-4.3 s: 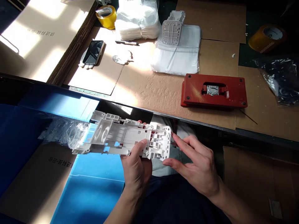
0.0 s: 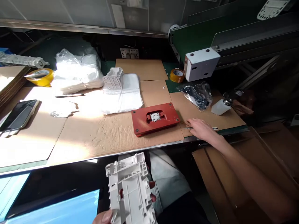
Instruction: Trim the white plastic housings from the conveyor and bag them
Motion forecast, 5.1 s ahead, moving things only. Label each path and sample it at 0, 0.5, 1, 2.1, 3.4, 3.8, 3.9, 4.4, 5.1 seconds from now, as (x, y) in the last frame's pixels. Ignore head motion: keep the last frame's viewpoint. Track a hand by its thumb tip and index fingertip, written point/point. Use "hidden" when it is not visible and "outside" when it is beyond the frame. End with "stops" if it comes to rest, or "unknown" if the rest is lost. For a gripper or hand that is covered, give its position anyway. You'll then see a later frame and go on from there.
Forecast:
white plastic housing: hidden hidden (144, 190) (135, 205) (194, 209) (205, 220) (201, 220) (188, 202) (158, 206)
cream-handled trimming knife: (203, 129) (237, 106) (224, 136) hidden hidden hidden hidden (253, 195) (179, 188)
cotton swab: (185, 123) (229, 100) (198, 123) hidden hidden (192, 118) stops
grey metal plate with yellow strips: hidden hidden hidden hidden hidden hidden hidden (240, 175) (160, 194)
right hand: (187, 126)/(188, 124) (237, 109)/(236, 109) (208, 131)/(207, 127) unknown

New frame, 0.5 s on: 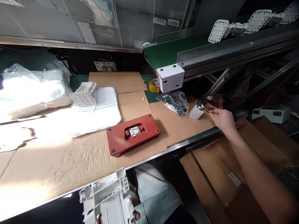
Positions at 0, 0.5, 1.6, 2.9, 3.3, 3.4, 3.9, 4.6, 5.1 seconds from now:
cream-handled trimming knife: (210, 111) (201, 144) hidden hidden hidden hidden (237, 195) (165, 211) (147, 217)
cotton swab: (203, 107) (177, 135) hidden hidden (174, 126) stops
grey metal plate with yellow strips: hidden hidden hidden hidden hidden hidden (224, 177) outside outside
right hand: (211, 114)/(211, 114) (187, 141)/(187, 136) unknown

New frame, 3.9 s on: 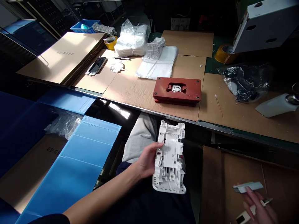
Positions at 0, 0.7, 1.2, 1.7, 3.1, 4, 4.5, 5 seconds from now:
white plastic housing: (170, 157) (147, 146) (140, 145) (139, 149) (133, 129) hidden hidden hidden
cream-handled trimming knife: (252, 212) (168, 145) (155, 137) (155, 149) (230, 102) hidden hidden (205, 147)
grey metal plate with yellow strips: (249, 187) (152, 143) (142, 139) (139, 146) (129, 128) hidden hidden hidden
strip of black gasket stickers: hidden hidden hidden hidden hidden hidden (256, 82) (202, 113)
left hand: (164, 144)/(177, 145) (141, 134)/(150, 132) (133, 130)/(148, 132) (141, 151)/(140, 133) (132, 130)/(137, 128) unknown
right hand: (248, 190)/(244, 185) (154, 141)/(159, 135) (140, 137)/(148, 131) (139, 150)/(145, 143) (217, 100)/(216, 102) (236, 90)/(242, 90) (265, 78)/(269, 80) (204, 131)/(203, 132)

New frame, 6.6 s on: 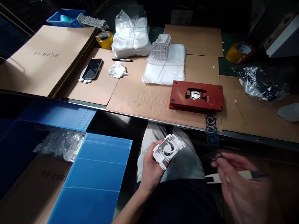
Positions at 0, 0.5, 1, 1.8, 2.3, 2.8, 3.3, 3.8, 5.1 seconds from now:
white plastic housing: (168, 151) (167, 157) (168, 157) (169, 156) (168, 154) (182, 139) (229, 75) (204, 77) hidden
cream-handled trimming knife: (234, 177) (200, 168) (198, 165) (199, 164) (195, 172) (224, 147) hidden hidden hidden
grey metal plate with yellow strips: hidden hidden hidden hidden hidden (179, 140) (223, 81) (201, 87) hidden
black square gasket sticker: (211, 156) (170, 157) (170, 156) (170, 154) (169, 152) (154, 130) hidden hidden hidden
left hand: (174, 155)/(167, 145) (169, 157)/(164, 153) (170, 156)/(165, 155) (171, 155)/(166, 153) (170, 155)/(166, 146) (178, 140)/(173, 134) (161, 139)/(159, 135) (158, 140)/(156, 136) unknown
right hand: (218, 159)/(223, 155) (180, 160)/(187, 150) (179, 157)/(185, 148) (179, 154)/(184, 148) (175, 167)/(171, 153) (208, 148)/(204, 122) (247, 66)/(261, 36) (207, 91)/(197, 61) (148, 68)/(151, 68)

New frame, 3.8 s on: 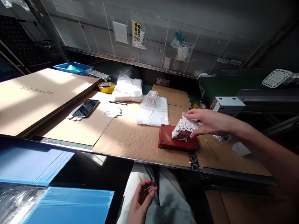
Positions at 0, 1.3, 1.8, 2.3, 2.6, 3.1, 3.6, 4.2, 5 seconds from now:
white plastic housing: (186, 128) hidden hidden outside (138, 217) outside (154, 211) (161, 205) (136, 213)
cream-handled trimming knife: hidden hidden (150, 103) (170, 153) (191, 202) (195, 206) (193, 218) (184, 205) (198, 222)
grey metal plate with yellow strips: (185, 134) hidden hidden (133, 217) (137, 210) (147, 207) (156, 203) (146, 203) (134, 202)
clear plastic bag: hidden (150, 115) (141, 107) (157, 155) (171, 200) (186, 183) (163, 188) (156, 199) (147, 216)
right hand: (189, 137)/(180, 117) (144, 113)/(145, 113) (136, 97)/(138, 98) unknown

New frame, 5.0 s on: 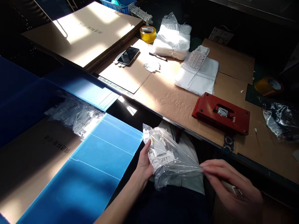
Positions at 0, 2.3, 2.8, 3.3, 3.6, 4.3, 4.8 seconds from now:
white plastic housing: hidden hidden outside outside (162, 134) (186, 170) (186, 169)
cream-handled trimming knife: (231, 189) outside outside outside (211, 166) (215, 168) (215, 166)
right hand: (209, 176)/(205, 174) outside unknown

